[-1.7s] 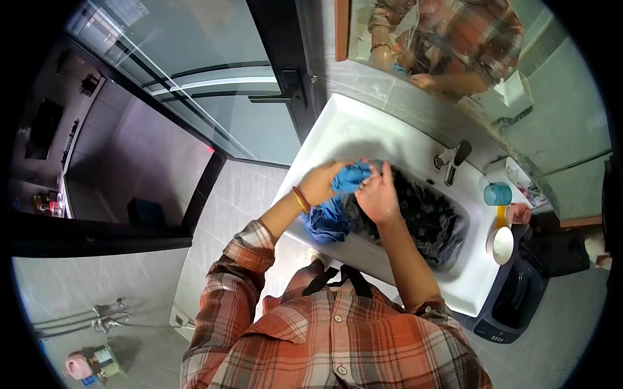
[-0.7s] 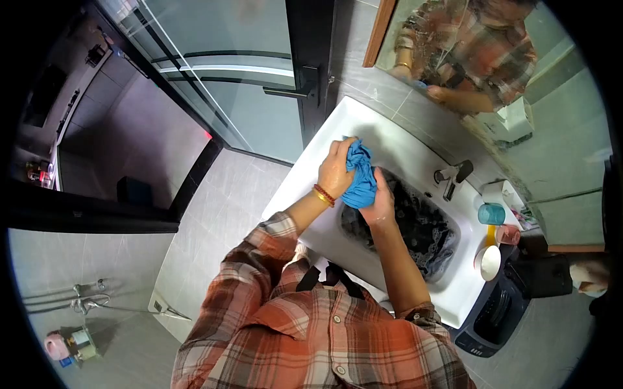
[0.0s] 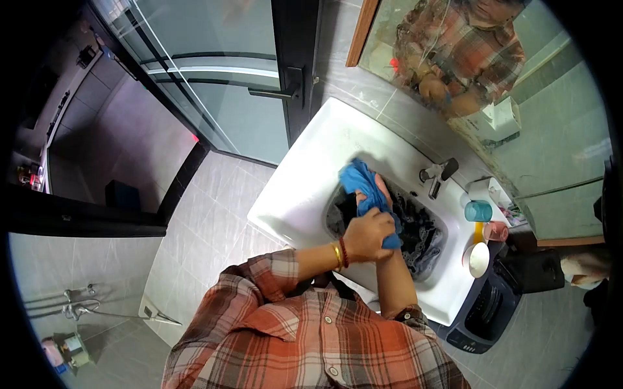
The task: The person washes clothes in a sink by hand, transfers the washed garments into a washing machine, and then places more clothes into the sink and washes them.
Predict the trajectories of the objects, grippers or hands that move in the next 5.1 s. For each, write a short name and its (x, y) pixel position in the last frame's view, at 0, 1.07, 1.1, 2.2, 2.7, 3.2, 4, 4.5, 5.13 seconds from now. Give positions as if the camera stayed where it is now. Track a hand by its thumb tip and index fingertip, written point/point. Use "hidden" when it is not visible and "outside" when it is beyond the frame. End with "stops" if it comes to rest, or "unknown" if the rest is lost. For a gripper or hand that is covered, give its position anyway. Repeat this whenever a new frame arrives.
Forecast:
blue garment: (368, 197) (368, 219) (370, 224) (398, 222) (410, 235) (399, 222) (407, 240) (404, 227) (403, 227)
left hand: (389, 247)/(389, 234) (384, 262)/(391, 251) (386, 267)/(392, 256) (383, 227)/(384, 213) (438, 255)/(434, 246) (386, 217)/(393, 200) (417, 216)/(409, 217) (395, 218)/(389, 198) (383, 226)/(385, 213)
right hand: (377, 192)/(372, 174) (385, 215)/(382, 202) (385, 216)/(381, 203) (406, 234)/(414, 226) (424, 224)/(414, 220) (413, 226)/(423, 218) (413, 228)/(401, 225) (432, 226)/(425, 222) (429, 228)/(427, 220)

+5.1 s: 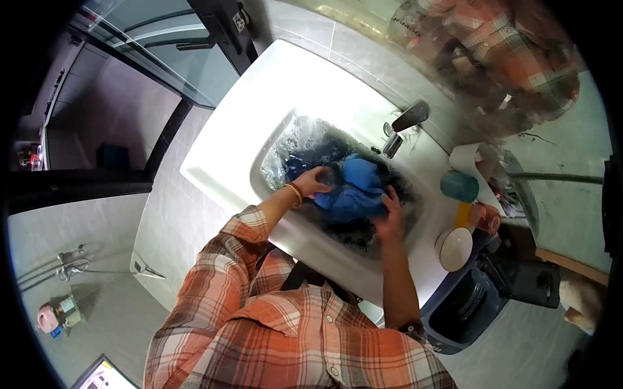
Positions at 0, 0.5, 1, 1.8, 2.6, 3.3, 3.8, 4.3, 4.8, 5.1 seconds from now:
blue garment: (352, 191) (349, 190) (336, 201) (346, 184) (348, 198) (341, 185) (362, 194) (346, 189) (347, 189) (357, 201)
left hand: (327, 186)/(333, 171) (300, 192)/(298, 178) (360, 190)/(355, 176) (329, 160)/(315, 144) (323, 172)/(324, 141) (318, 180)/(320, 168) (382, 229)/(379, 211) (332, 185)/(331, 164) (342, 196)/(346, 182) (381, 239)/(384, 222)
right hand: (385, 196)/(385, 186) (393, 228)/(395, 215) (386, 189)/(376, 178) (391, 197)/(399, 195) (393, 214)/(409, 201) (370, 200)/(382, 191) (380, 191)/(364, 183) (372, 193)/(370, 184) (355, 202)/(359, 192) (383, 193)/(374, 185)

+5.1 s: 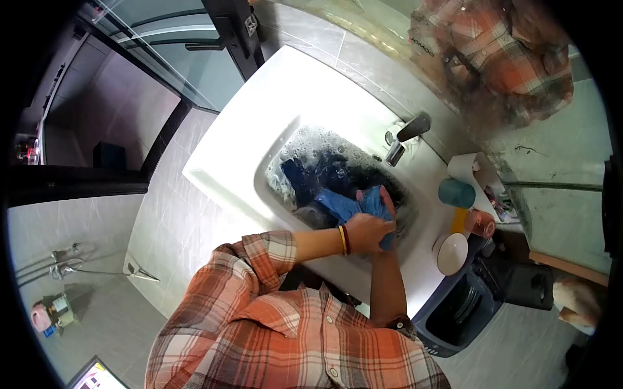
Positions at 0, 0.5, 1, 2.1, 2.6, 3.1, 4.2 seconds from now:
blue garment: (360, 206) (344, 206) (361, 210) (334, 190) (363, 180) (367, 187) (347, 212)
left hand: (384, 243)/(387, 227) (340, 195)/(340, 179) (364, 220)/(376, 208) (322, 192)/(317, 176) (372, 194)/(364, 165) (364, 196)/(379, 171) (346, 171)/(371, 175)
right hand: (384, 200)/(376, 192) (366, 208)/(367, 205) (385, 197)/(359, 195) (351, 201)/(351, 188) (355, 193)/(364, 175) (371, 198)/(384, 178) (375, 208)/(353, 198)

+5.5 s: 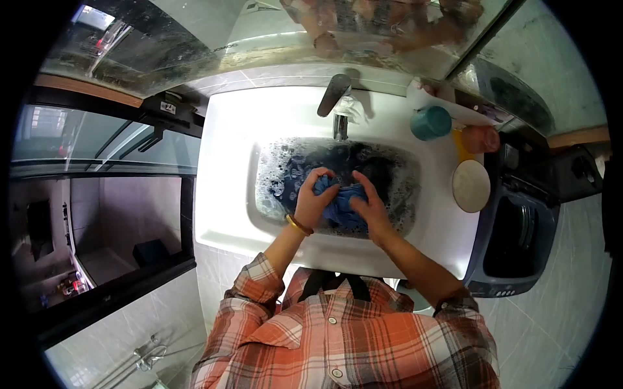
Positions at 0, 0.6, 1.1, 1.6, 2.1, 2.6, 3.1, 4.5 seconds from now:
blue garment: (343, 202) (329, 190) (330, 206) (341, 213) (440, 294) (417, 274) stops
light grey garment: hidden hidden hidden hidden (384, 182) (399, 201) (353, 190) (323, 193)
left hand: (337, 190)/(335, 178) (325, 168)/(327, 168) (370, 187)/(365, 191) (397, 203)/(391, 204) (390, 224)/(388, 198) (370, 194)/(377, 187) (340, 184)/(338, 179) (268, 195)/(270, 182)
right hand: (351, 201)/(347, 187) (352, 209)/(353, 194) (333, 254)/(330, 251) (377, 254)/(378, 250) (450, 313)/(450, 307) (458, 306)/(454, 307) (464, 240)/(460, 235) (372, 179)/(364, 176)

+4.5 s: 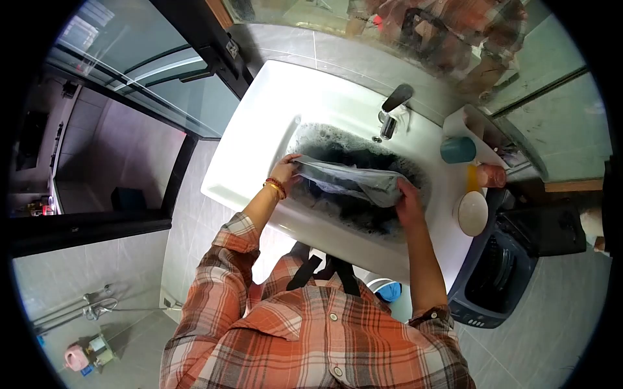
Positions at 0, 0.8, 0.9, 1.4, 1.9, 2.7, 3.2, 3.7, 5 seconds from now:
light grey garment: (350, 181) (353, 185) (354, 190) (376, 191) (333, 181) (329, 171) (330, 167) (341, 175) (342, 182)
left hand: (297, 167)/(302, 157) (363, 193)/(363, 183) (378, 218)/(380, 203) (338, 202)/(339, 182) (320, 168)/(328, 155) (296, 171)/(298, 149) (330, 187)/(315, 169) (286, 149)/(294, 148) (305, 160)/(311, 160)
right hand: (400, 180)/(392, 177) (350, 191)/(346, 192) (358, 177)/(344, 179) (392, 154)/(358, 144) (368, 202)/(360, 195) (377, 174)/(377, 163) (345, 190)/(352, 187) (398, 192)/(393, 186) (393, 208)/(392, 205)

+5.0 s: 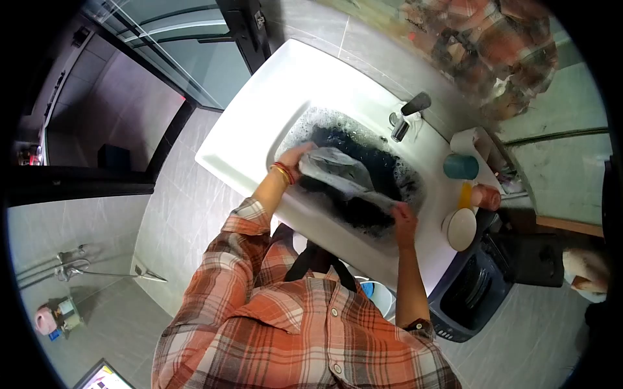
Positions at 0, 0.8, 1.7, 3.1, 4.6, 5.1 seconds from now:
light grey garment: (343, 175) (334, 168) (364, 175) (367, 166) (383, 158) (384, 160)
left hand: (309, 146)/(315, 147) (309, 124)/(320, 126) (349, 175)/(354, 171) (340, 138)/(340, 128) (322, 108)/(323, 96) (329, 112)/(339, 99)
right hand: (388, 210)/(387, 206) (379, 188)/(381, 187) (393, 181)/(390, 165) (424, 185)/(423, 180) (450, 187)/(450, 185) (458, 186)/(459, 181)

